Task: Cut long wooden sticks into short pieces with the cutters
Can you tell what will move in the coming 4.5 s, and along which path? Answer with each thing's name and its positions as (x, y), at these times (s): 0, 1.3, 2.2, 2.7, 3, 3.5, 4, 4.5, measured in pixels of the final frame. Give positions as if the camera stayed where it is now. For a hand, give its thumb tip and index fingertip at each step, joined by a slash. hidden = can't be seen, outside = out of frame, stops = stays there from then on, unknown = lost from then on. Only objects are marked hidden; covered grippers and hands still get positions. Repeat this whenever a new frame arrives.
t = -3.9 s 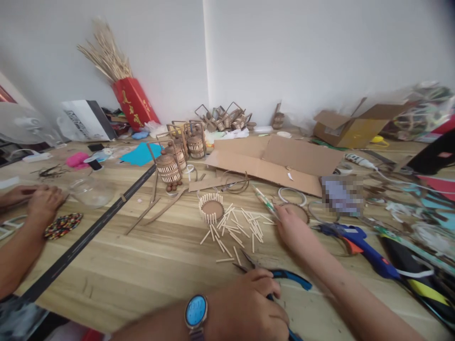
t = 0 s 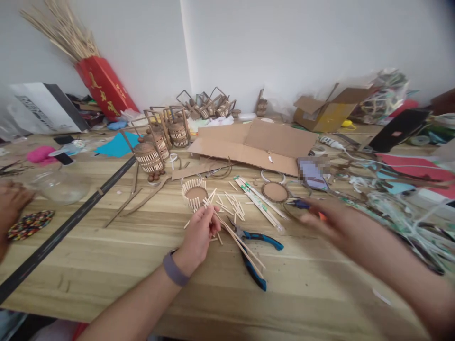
blue-handled cutters: (247, 243) (247, 243) (247, 243) (247, 243) (247, 237) (248, 214) stops
long wooden stick: (236, 235) (256, 201) (222, 195) (215, 193) (218, 195) (241, 205) (241, 203) (243, 187)
long wooden stick: (238, 244) (246, 243) (231, 237) (236, 250) (237, 250) (239, 261) (193, 223) (193, 223)
left hand: (217, 202)/(219, 211) (231, 217)/(232, 227) (234, 215)/(236, 226) (229, 213)/(231, 224) (231, 214)/(232, 224) (248, 239)/(247, 251) (246, 236)/(247, 246) (240, 229)/(242, 239)

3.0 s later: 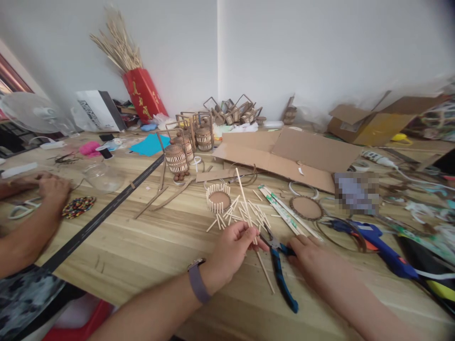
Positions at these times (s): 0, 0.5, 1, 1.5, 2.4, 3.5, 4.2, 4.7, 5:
blue-handled cutters: (277, 254) (292, 230) (295, 225) (292, 228) (267, 202) (328, 225) (282, 244) (286, 245) (286, 254)
long wooden stick: (245, 203) (273, 218) (273, 215) (278, 198) (246, 183) (253, 197) (249, 200) (253, 202) (247, 202)
long wooden stick: (264, 266) (269, 279) (241, 244) stops
left hand: (260, 225)/(259, 237) (284, 258)/(278, 270) (280, 253)/(277, 264) (276, 245)/(274, 256) (250, 221)/(251, 233) (266, 230)/(270, 244) (272, 237)/(272, 250) (268, 237)/(267, 251) (266, 236)/(263, 245)
right hand: (294, 255)/(289, 255) (288, 242)/(285, 237) (295, 238)/(299, 248) (286, 248)/(276, 237) (257, 270)/(238, 246) (292, 228)/(291, 221) (263, 247)/(259, 252) (259, 248)/(253, 252) (260, 252)/(257, 256)

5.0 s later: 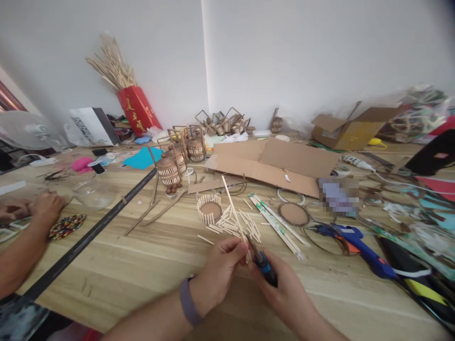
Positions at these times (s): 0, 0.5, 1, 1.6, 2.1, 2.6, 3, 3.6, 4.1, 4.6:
blue-handled cutters: (262, 263) (261, 262) (273, 255) (285, 253) (276, 252) (272, 261) stops
long wooden stick: (234, 212) (236, 217) (238, 214) (242, 215) (242, 217) (257, 224) (263, 230) (267, 228) stops
left hand: (252, 246)/(251, 255) (252, 247)/(250, 254) (247, 234)/(246, 246) (249, 236)/(245, 250) (249, 238)/(244, 253) (255, 250)/(254, 268) (259, 257)/(254, 274) (262, 258)/(260, 276) (260, 258)/(257, 278) (258, 256)/(251, 272)
right hand: (249, 262)/(247, 267) (249, 263)/(249, 262) (264, 265)/(259, 262) (281, 263)/(277, 263) (274, 263)/(269, 263) (271, 274)/(267, 278) (271, 280)/(264, 279) (273, 283)/(264, 280) (265, 276)/(261, 282) (265, 275)/(265, 283)

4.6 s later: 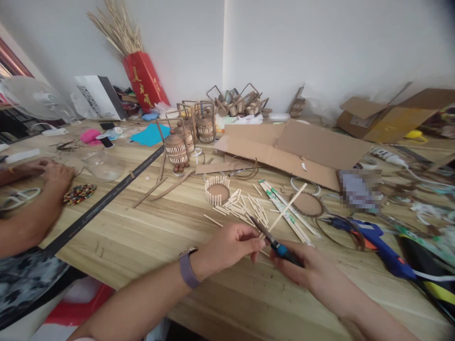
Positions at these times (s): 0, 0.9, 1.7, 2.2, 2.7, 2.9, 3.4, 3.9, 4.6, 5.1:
blue-handled cutters: (279, 249) (279, 249) (285, 237) (283, 237) (277, 241) (276, 242) (294, 239) (280, 251) (284, 249) (273, 250)
long wooden stick: (283, 214) (285, 212) (295, 226) (296, 233) (295, 239) (298, 238) (299, 233) (297, 235) (266, 224) (260, 216)
left hand: (268, 241)/(258, 254) (269, 237)/(257, 257) (262, 239)/(261, 248) (263, 244)/(258, 247) (261, 247)/(254, 254) (259, 247)/(253, 256) (265, 239)/(258, 252) (253, 238)/(261, 242) (268, 244)/(266, 250) (276, 245)/(267, 247)
right hand: (271, 259)/(270, 266) (276, 262)/(274, 266) (276, 237)/(273, 233) (271, 237)/(277, 241) (268, 241)/(274, 246) (267, 242)/(274, 248) (275, 240)/(283, 248) (277, 256)/(267, 247) (273, 249)/(272, 222) (265, 250)/(264, 225)

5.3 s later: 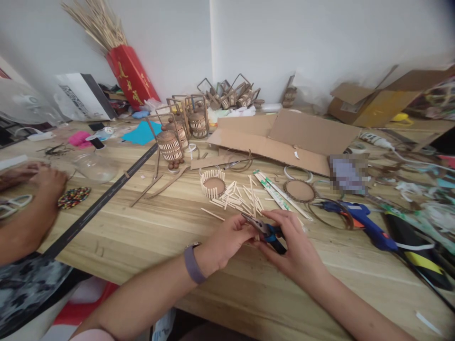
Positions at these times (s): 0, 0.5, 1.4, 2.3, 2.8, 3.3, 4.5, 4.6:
blue-handled cutters: (268, 234) (286, 227) (281, 240) (279, 241) (277, 235) (279, 238) (275, 225) (275, 225)
long wooden stick: (253, 202) (248, 197) (272, 216) (271, 216) (273, 212) (275, 212) (265, 227) (264, 227)
left hand: (270, 229)/(262, 232) (258, 214)/(256, 215) (269, 239)/(271, 245) (269, 241)/(271, 249) (263, 233)/(261, 247) (267, 233)/(260, 250) (256, 232)/(253, 240) (255, 232)/(252, 240)
right hand: (260, 236)/(259, 214) (273, 233)/(269, 230) (274, 252)/(266, 250) (273, 254)/(269, 254) (271, 247)/(267, 248) (274, 248)/(267, 248) (268, 227)/(271, 231) (267, 227)/(271, 232)

